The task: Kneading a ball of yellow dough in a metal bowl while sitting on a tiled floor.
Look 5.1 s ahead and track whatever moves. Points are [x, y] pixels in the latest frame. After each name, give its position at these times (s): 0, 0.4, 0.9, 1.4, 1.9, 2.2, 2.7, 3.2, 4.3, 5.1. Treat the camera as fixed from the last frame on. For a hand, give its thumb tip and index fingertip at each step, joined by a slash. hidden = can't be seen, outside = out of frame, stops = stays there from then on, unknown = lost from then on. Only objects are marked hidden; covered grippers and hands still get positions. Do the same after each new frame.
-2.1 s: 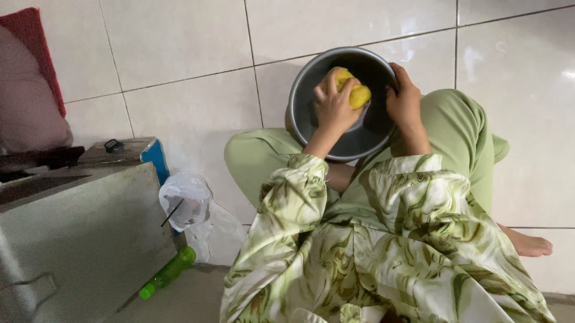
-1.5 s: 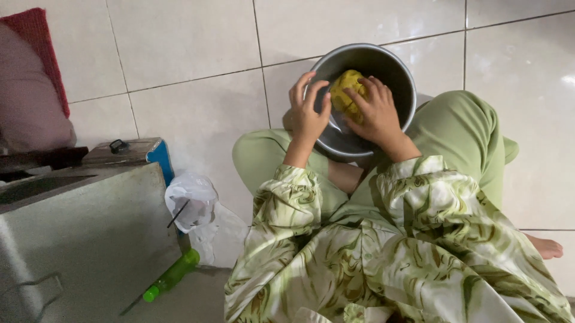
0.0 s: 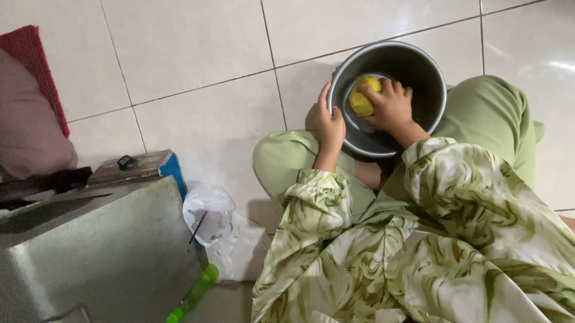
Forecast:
yellow dough ball: [367, 96] [389, 106] [376, 101] [382, 115] [366, 113] [369, 118] [365, 120] [377, 110] [378, 119] [382, 95]
round metal bowl: [387, 99] [387, 100] [386, 97] [385, 112] [385, 113] [385, 114] [385, 111] [387, 111] [387, 107] [389, 116]
left hand: [336, 108]/[330, 79] [336, 106]/[330, 78] [335, 104]/[331, 76] [332, 113]/[331, 87] [333, 113]/[331, 85] [332, 117]/[329, 90] [334, 113]/[332, 85] [333, 114]/[331, 87] [344, 99]/[337, 72] [336, 113]/[341, 82]
right hand: [369, 118]/[361, 85] [388, 132]/[393, 80] [364, 118]/[370, 90] [378, 122]/[386, 95] [358, 121]/[366, 99] [367, 127]/[376, 105] [365, 142]/[372, 111] [380, 137]/[382, 94] [374, 140]/[374, 108] [377, 113]/[379, 81]

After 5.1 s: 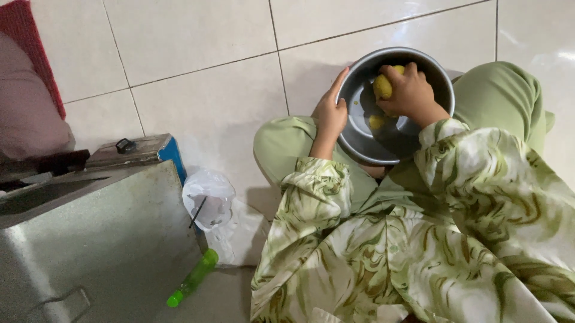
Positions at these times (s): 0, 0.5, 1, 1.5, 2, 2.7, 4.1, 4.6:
yellow dough ball: [388, 83] [367, 123] [388, 82] [365, 108] [389, 84] [390, 109] [398, 106] [388, 105]
right hand: [382, 103]/[385, 69] [366, 139]/[358, 118] [386, 99]/[383, 68] [364, 123]/[359, 98] [384, 96]/[391, 63] [389, 115]/[393, 83] [405, 114]/[398, 110] [394, 98]/[394, 69]

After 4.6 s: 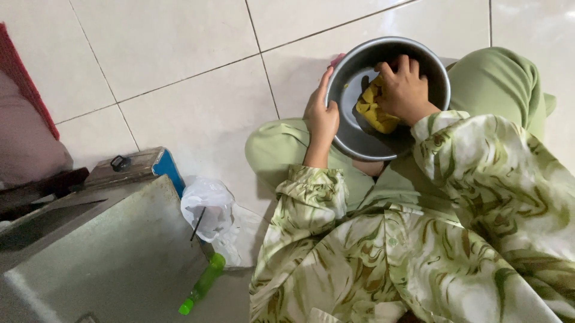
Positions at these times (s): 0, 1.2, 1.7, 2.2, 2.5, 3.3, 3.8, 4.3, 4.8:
yellow dough ball: [378, 104] [366, 96] [361, 110] [360, 86] [367, 114] [364, 101] [359, 98] [374, 101] [370, 84]
right hand: [384, 96]/[381, 67] [366, 114]/[361, 82] [369, 139]/[347, 115] [368, 115]/[355, 76] [384, 137]/[354, 120] [377, 122]/[360, 92] [362, 117]/[352, 88] [379, 116]/[371, 76] [359, 103]/[363, 68]

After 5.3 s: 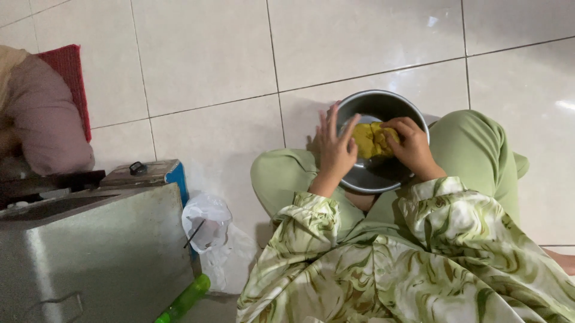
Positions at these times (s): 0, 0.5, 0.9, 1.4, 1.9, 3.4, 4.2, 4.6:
yellow dough ball: [373, 140] [368, 126] [384, 137] [374, 140] [371, 144] [363, 142] [370, 135] [371, 138]
left hand: [353, 139]/[360, 113] [381, 151]/[381, 129] [386, 150]/[384, 123] [379, 139]/[371, 125] [365, 150]/[369, 132] [334, 127]/[330, 108] stops
right hand: [386, 138]/[384, 128] [386, 120]/[390, 113] [391, 122]/[390, 116] [379, 158]/[387, 115] [372, 161]/[377, 124] [365, 153]/[358, 134] [365, 161]/[355, 129] [360, 161]/[352, 125]

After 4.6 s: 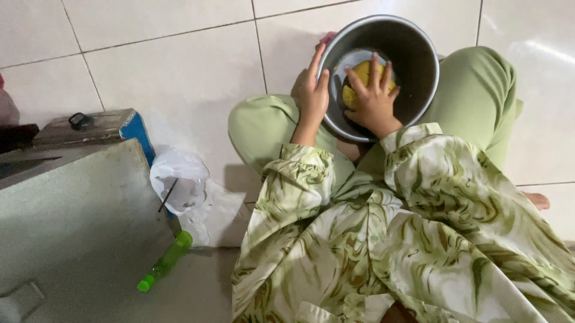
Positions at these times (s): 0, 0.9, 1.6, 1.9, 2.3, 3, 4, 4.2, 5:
yellow dough ball: [367, 84] [364, 76] [359, 77] [361, 81] [361, 73] [363, 81] [359, 77] [370, 70] [349, 88]
right hand: [351, 112]/[345, 68] [356, 103]/[360, 58] [350, 105]/[354, 62] [355, 105]/[364, 58] [351, 100]/[353, 61] [352, 114]/[355, 68] [345, 98]/[366, 54] [362, 82]/[399, 48] [342, 108]/[352, 62]

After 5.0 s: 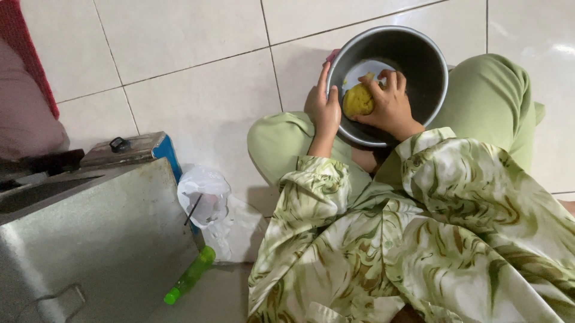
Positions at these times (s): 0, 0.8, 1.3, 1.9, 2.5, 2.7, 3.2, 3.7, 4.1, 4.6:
yellow dough ball: [360, 100] [368, 93] [376, 90] [361, 100] [369, 92] [363, 96] [367, 108] [367, 111] [358, 109] [366, 101]
round metal bowl: [387, 86] [387, 86] [388, 86] [389, 86] [387, 89] [387, 88] [387, 98] [387, 101] stops
left hand: [334, 88]/[327, 64] [334, 88]/[329, 64] [335, 86]/[330, 61] [334, 88]/[329, 64] [333, 90]/[328, 64] [334, 89]/[329, 64] [332, 103]/[331, 71] [338, 92]/[333, 68] stops
right hand: [354, 120]/[362, 77] [358, 112]/[363, 85] [373, 84]/[381, 69] [349, 119]/[363, 77] [372, 110]/[368, 74] [364, 113]/[363, 80] [369, 117]/[371, 84] [363, 123]/[363, 90] [361, 131]/[362, 90] [371, 125]/[373, 85]

